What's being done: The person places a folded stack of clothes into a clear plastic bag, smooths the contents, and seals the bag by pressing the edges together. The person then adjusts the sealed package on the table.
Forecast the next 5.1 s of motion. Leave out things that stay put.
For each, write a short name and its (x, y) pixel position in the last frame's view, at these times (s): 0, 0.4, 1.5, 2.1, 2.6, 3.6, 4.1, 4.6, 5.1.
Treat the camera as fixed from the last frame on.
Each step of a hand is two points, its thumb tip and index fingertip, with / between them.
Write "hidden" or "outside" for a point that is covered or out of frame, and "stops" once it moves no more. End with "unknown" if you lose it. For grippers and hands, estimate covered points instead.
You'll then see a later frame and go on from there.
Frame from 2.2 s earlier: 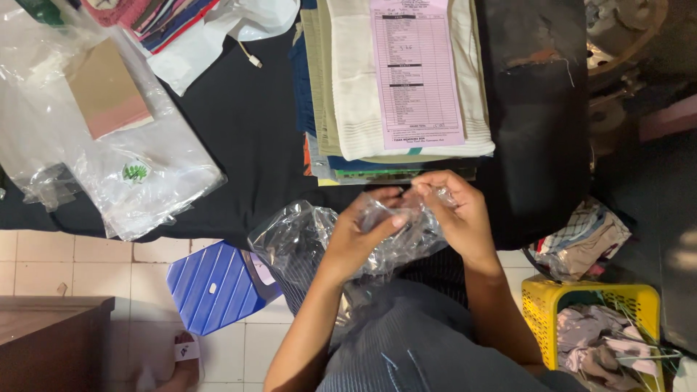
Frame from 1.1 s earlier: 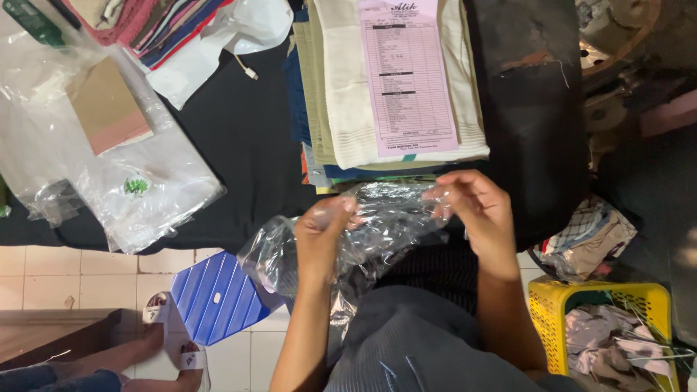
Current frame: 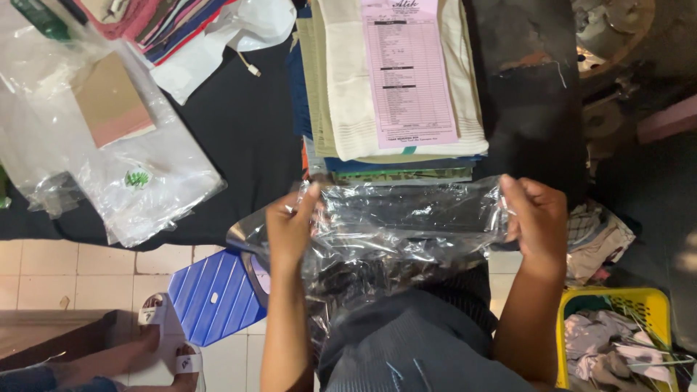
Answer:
clear plastic bag: (376, 234) (421, 221) (367, 237) (363, 240) (361, 244) (362, 248) (368, 259) (367, 245) (351, 243)
left hand: (320, 193)/(324, 206) (366, 213)/(378, 198) (286, 195)/(303, 192) (313, 219)/(303, 181) (324, 243)/(311, 186) (265, 196)/(270, 205) (291, 200)/(307, 212) (294, 212)/(285, 214) (250, 211)/(251, 212)
right hand: (507, 182)/(507, 202) (567, 176)/(588, 156) (503, 191)/(499, 192) (528, 209)/(524, 206) (512, 226)/(513, 225) (533, 222)/(530, 231) (566, 231)/(553, 224) (534, 224)/(534, 212) (514, 220)/(509, 219)

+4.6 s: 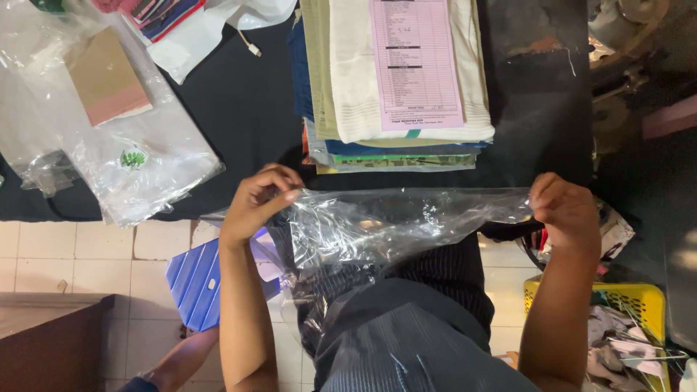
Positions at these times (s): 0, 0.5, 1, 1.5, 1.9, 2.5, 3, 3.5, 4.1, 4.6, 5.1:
clear plastic bag: (370, 234) (354, 231) (361, 235) (360, 226) (361, 220) (361, 221) (364, 221) (363, 220) (366, 220) (366, 226) (370, 218)
left hand: (296, 197)/(286, 198) (251, 194)/(251, 195) (310, 181)/(285, 194) (320, 190)/(312, 177) (309, 172)/(298, 161) (302, 171)/(299, 166) (306, 171)/(298, 168) (305, 164)/(300, 161) (305, 158)/(300, 153) (310, 170)/(301, 156) (313, 168)/(312, 132)
right hand: (540, 219)/(541, 207) (520, 214)/(515, 213) (493, 205)/(496, 204) (477, 192)/(479, 180) (469, 175)/(479, 169) (474, 168)/(481, 167) (478, 171)/(485, 170) (476, 168)/(490, 164) (486, 167)/(491, 158) (482, 168)/(487, 151) (487, 161)/(493, 163)

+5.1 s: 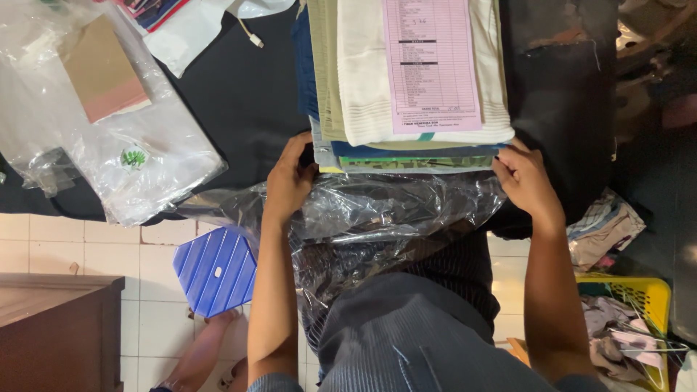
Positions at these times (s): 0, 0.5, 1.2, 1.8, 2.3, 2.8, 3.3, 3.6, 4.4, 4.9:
clear plastic bag: (372, 220) (367, 211) (359, 214) (363, 221) (364, 221) (366, 220) (357, 216) (363, 216) (367, 218) (373, 217)
left hand: (316, 169)/(316, 134) (311, 140)/(317, 128) (296, 136)/(294, 126) (306, 169)/(302, 156) (295, 155)/(296, 150) (306, 166)/(305, 153) (306, 160)/(306, 153) (309, 155)/(305, 152) (303, 144)/(303, 140) (313, 151)/(316, 143)
right hand: (493, 164)/(499, 166) (500, 118)/(501, 103) (500, 125)/(503, 124) (476, 175)/(483, 165) (472, 176)/(475, 168) (476, 180)/(479, 169) (478, 173)/(478, 165) (497, 159)/(501, 154) (503, 143)/(502, 131) (501, 146)/(498, 127)

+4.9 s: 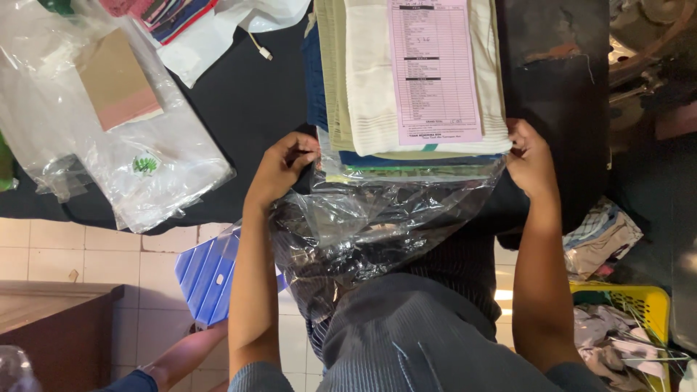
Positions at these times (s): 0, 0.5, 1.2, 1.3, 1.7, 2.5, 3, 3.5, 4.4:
left hand: (313, 155)/(316, 147) (300, 137)/(302, 136) (298, 134)/(296, 130) (298, 137)/(298, 132) (306, 150)/(300, 137) (332, 167)/(329, 159) (317, 161)/(323, 155) (315, 161)/(331, 135) (337, 167)/(347, 150)
right hand: (500, 148)/(497, 130) (491, 132)/(495, 124) (498, 123)/(497, 114) (498, 117)/(497, 109) (489, 147)/(488, 133) (502, 143)/(507, 138) (501, 135)/(513, 128) (501, 135)/(510, 122) (488, 137)/(487, 128)

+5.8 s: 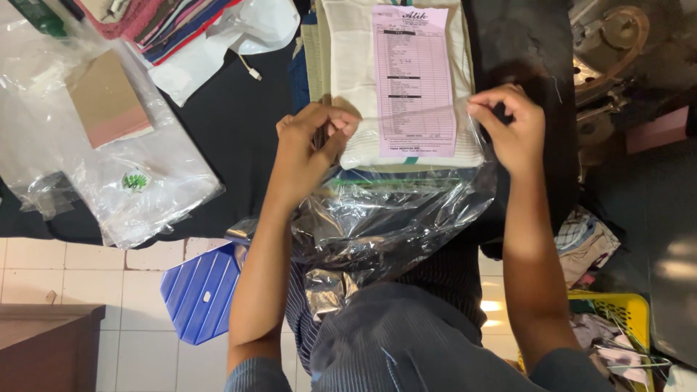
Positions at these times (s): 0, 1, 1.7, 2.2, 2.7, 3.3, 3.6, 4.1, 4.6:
clear plastic bag: (383, 207) (383, 201) (386, 197) (392, 197) (394, 190) (381, 199) (371, 193) (377, 203) (400, 196)
left hand: (347, 134)/(350, 122) (304, 146)/(305, 141) (324, 163)/(323, 154) (328, 154)/(334, 147) (329, 144)/(326, 141) (332, 117)/(330, 110) (315, 93)/(317, 80) (382, 102)/(376, 92) (384, 75)/(383, 68)
right hand: (467, 108)/(472, 99) (424, 100)/(423, 88) (346, 123)/(356, 108) (342, 121)/(344, 113) (329, 104)/(332, 99) (338, 86)/(340, 77) (450, 103)/(449, 93) (466, 141)/(469, 132) (470, 97)/(476, 94)

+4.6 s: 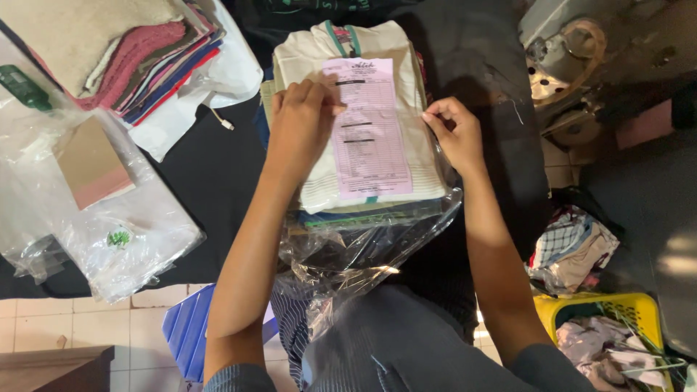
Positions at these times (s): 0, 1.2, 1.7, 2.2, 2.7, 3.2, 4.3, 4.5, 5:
clear plastic bag: (365, 218) (361, 211) (368, 211) (372, 207) (371, 205) (369, 207) (367, 202) (365, 201) (366, 207)
left hand: (334, 108)/(330, 102) (306, 106)/(298, 108) (327, 116)/(319, 114) (300, 134)/(293, 123) (249, 130)/(249, 134) (295, 176)/(296, 168) (295, 148)/(297, 145) (291, 147)/(291, 140) (318, 122)/(320, 113)
right hand: (424, 117)/(429, 114) (440, 132)/(434, 131) (431, 113)/(432, 104) (424, 116)/(426, 110) (417, 97)/(421, 86) (283, 154)/(292, 142) (282, 117)/(295, 104) (284, 105)/(293, 97) (438, 133)/(434, 126)

